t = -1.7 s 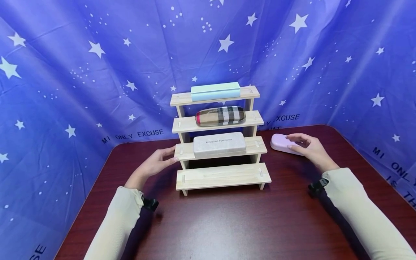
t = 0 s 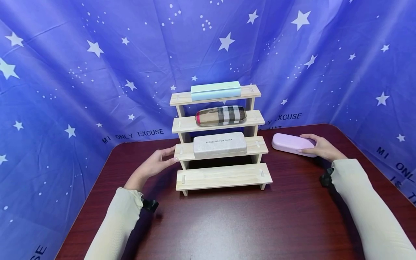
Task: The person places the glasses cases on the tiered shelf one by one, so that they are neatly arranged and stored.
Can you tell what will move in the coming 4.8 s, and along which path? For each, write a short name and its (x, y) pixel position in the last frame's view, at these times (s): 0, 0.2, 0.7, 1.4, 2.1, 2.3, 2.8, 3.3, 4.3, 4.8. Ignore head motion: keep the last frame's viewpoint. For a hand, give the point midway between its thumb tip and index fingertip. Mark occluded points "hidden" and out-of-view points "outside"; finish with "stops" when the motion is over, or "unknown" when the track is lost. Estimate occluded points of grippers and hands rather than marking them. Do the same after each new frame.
lilac glasses case: (294, 144) (295, 144) (294, 145) (295, 146) (298, 137) (300, 134) (300, 130) (283, 138) (239, 170) (229, 175)
right hand: (304, 144) (304, 144) (306, 146) (307, 146) (309, 139) (312, 134) (312, 130) (294, 138) (250, 169) (240, 174)

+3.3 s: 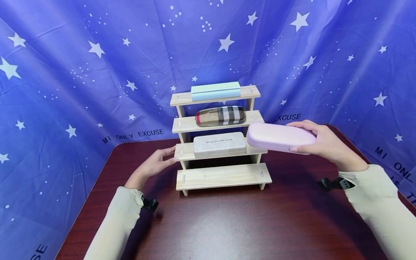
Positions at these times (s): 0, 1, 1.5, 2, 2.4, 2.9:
lilac glasses case: (282, 138) (238, 169) (229, 174) (224, 177) (222, 177) (221, 175)
right hand: (293, 138) (249, 168) (240, 174) (234, 176) (232, 176) (231, 174)

